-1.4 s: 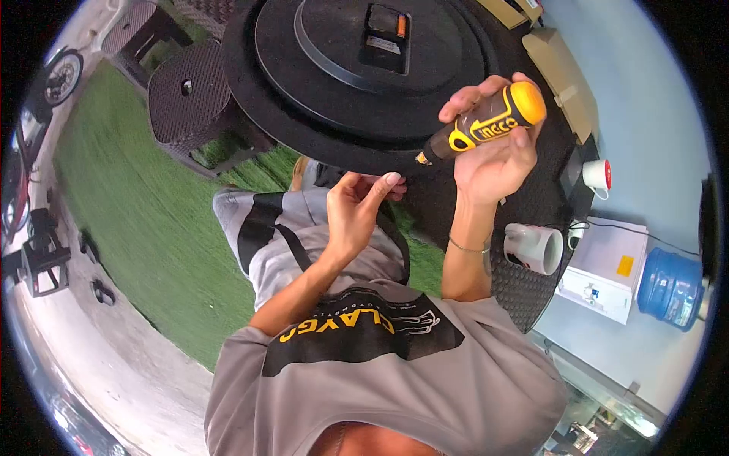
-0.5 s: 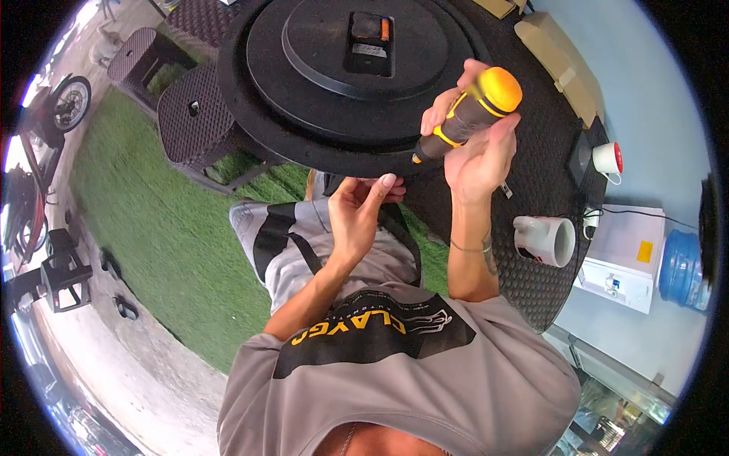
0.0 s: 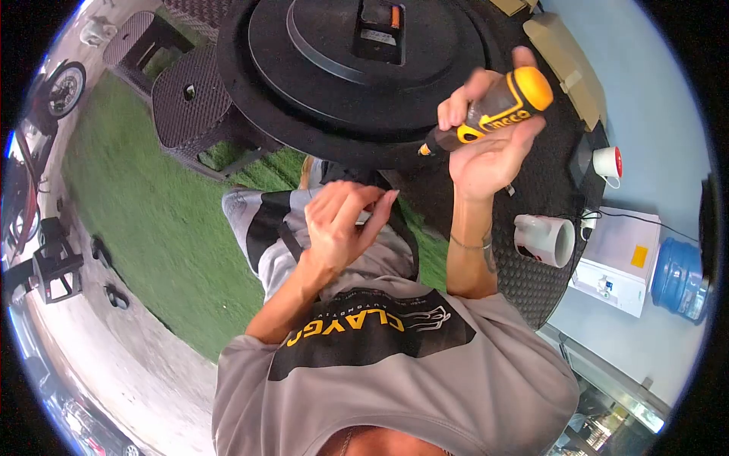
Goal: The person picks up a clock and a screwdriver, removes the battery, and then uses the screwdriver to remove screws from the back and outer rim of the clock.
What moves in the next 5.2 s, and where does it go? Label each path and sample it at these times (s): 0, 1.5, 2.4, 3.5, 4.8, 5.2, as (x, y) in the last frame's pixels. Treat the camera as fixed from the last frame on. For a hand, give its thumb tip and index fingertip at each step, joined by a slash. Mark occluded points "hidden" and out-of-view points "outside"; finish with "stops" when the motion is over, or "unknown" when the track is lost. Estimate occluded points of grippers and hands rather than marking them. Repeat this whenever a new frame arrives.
yellow and black screwdriver: (490, 112) (482, 111) (499, 104) (484, 99) (554, 150) (569, 177)
left hand: (387, 195)/(377, 195) (410, 173)/(412, 147) (412, 171)/(418, 149) (411, 171)/(413, 150) (408, 163)/(417, 155) (446, 177)/(456, 170)
right hand: (546, 128)/(505, 57) (535, 123)/(506, 59) (496, 115)/(495, 83) (498, 116)/(480, 76) (577, 162)/(548, 127) (588, 186)/(565, 154)

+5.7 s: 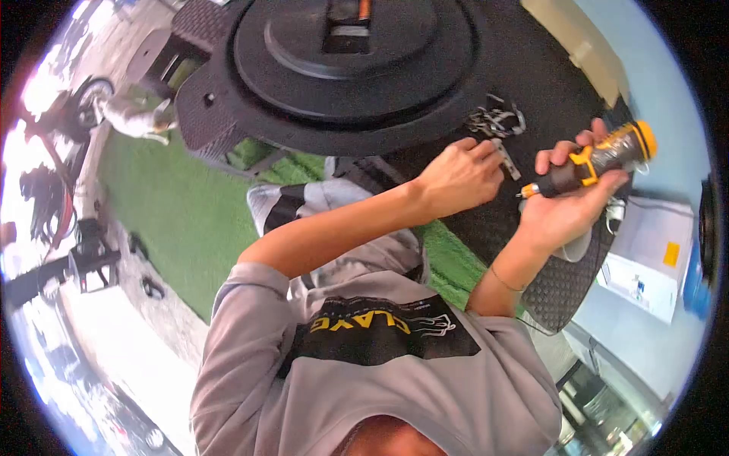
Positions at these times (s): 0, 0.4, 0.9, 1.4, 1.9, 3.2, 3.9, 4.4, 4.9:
yellow and black screwdriver: (592, 163) (588, 143) (378, 60) (287, 71) (242, 89) (268, 78) (285, 67) (280, 70) (269, 75)
left hand: (484, 185)/(485, 177) (464, 189)/(475, 171) (271, 148)/(257, 136) (285, 147)/(283, 142) (286, 147)/(283, 142) unknown
right hand: (629, 179)/(594, 124) (631, 149)/(594, 95) (433, 28)/(390, 1) (288, 45)/(290, 22) (231, 91)/(247, 38) (269, 76)/(270, 46) (288, 64)/(296, 29) (278, 71)/(278, 40) (263, 86)/(283, 42)

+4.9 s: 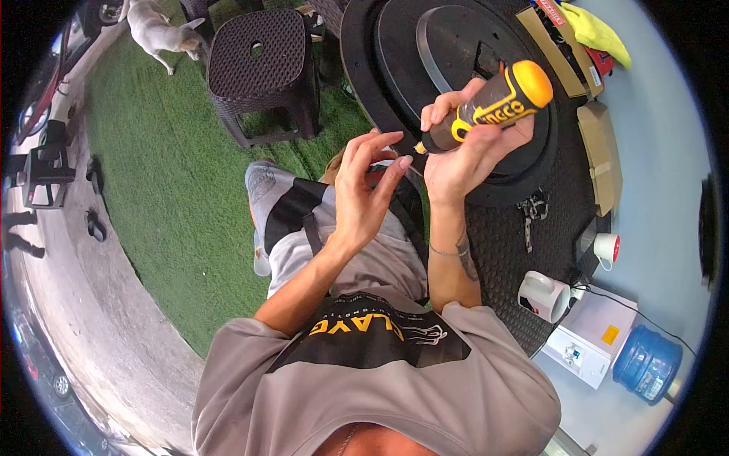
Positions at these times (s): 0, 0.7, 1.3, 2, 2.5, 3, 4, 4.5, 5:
yellow and black screwdriver: (485, 111) (482, 106) (478, 116) (468, 106) (465, 113) (469, 112) (495, 123) (489, 128) (514, 140)
left hand: (406, 166)/(391, 135) (399, 158)/(382, 136) (397, 161)/(385, 144) (414, 159)/(388, 153) (404, 159)/(381, 147) (405, 169)/(407, 151) (406, 169)/(418, 155) stops
right hand: (498, 128)/(501, 89) (494, 120)/(497, 83) (525, 120)/(490, 77) (507, 101)/(473, 69) (513, 112)/(477, 75) (510, 121)/(479, 70) (540, 150)/(502, 88) (539, 146)/(492, 84) (558, 159)/(521, 95)

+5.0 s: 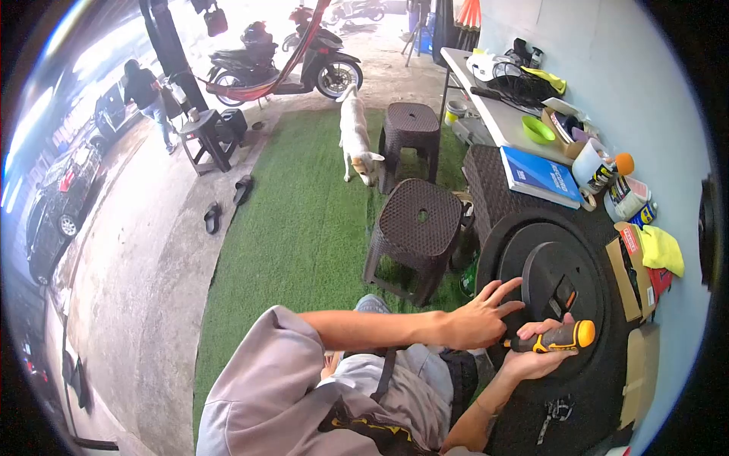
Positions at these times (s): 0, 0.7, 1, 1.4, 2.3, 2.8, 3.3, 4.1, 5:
yellow and black screwdriver: (552, 339) (595, 440) outside outside outside (584, 437) (572, 297) (519, 237) (517, 239)
left hand: (491, 344)/(494, 335) (492, 340)/(499, 330) (499, 330)/(505, 323) (492, 325)/(499, 317) (526, 427)/(532, 424) (509, 363)/(518, 356) (478, 265)/(481, 271) (478, 273)/(479, 273) (530, 229)/(535, 211)
right hand: (576, 352)/(568, 310) outside/(625, 421) outside/(620, 444) outside/(617, 443) unknown

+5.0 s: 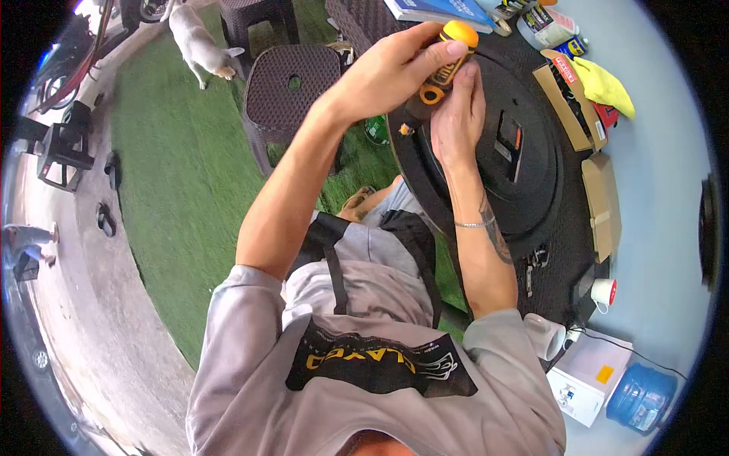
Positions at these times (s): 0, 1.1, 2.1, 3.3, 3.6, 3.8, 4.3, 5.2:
yellow and black screwdriver: (439, 75) (461, 73) (442, 69) (470, 86) (464, 76) (457, 84) (448, 87) (450, 84)
left hand: (464, 59)/(457, 35) (500, 87)/(466, 37) (485, 75)/(454, 35) (501, 68)/(496, 57) (490, 91)/(476, 50) (472, 72)/(451, 39) (390, 139)/(389, 126) (391, 139)/(397, 131)
right hand: (473, 68)/(443, 51) (420, 109)/(439, 76) (409, 117)/(438, 76) (420, 122)/(441, 90) (426, 113)/(458, 79) (456, 88)/(468, 69) (446, 80)/(446, 56) (480, 75)/(463, 54)

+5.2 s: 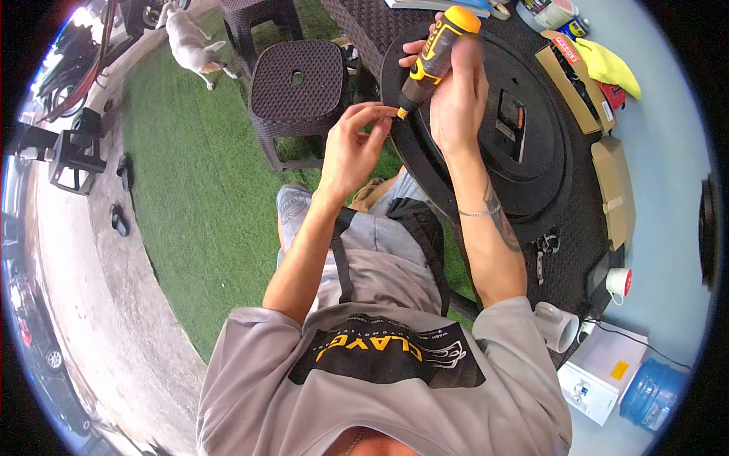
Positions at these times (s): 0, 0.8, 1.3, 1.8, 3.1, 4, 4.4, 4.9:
yellow and black screwdriver: (435, 59) (498, 57) (597, 186) (622, 308) (604, 219) (600, 209) (600, 211) (597, 201)
left hand: (387, 122)/(393, 114) (396, 124)/(397, 115) (393, 116)/(395, 109) (499, 259)/(513, 246) (513, 239)/(528, 228) (503, 234)/(522, 222) stops
right hand: (462, 46)/(446, 30) (555, 55)/(508, 27) (625, 194)/(607, 140) (647, 359)/(668, 305) (631, 222)/(630, 209) (630, 213)/(627, 195) (628, 216)/(623, 200) (627, 205)/(612, 177)

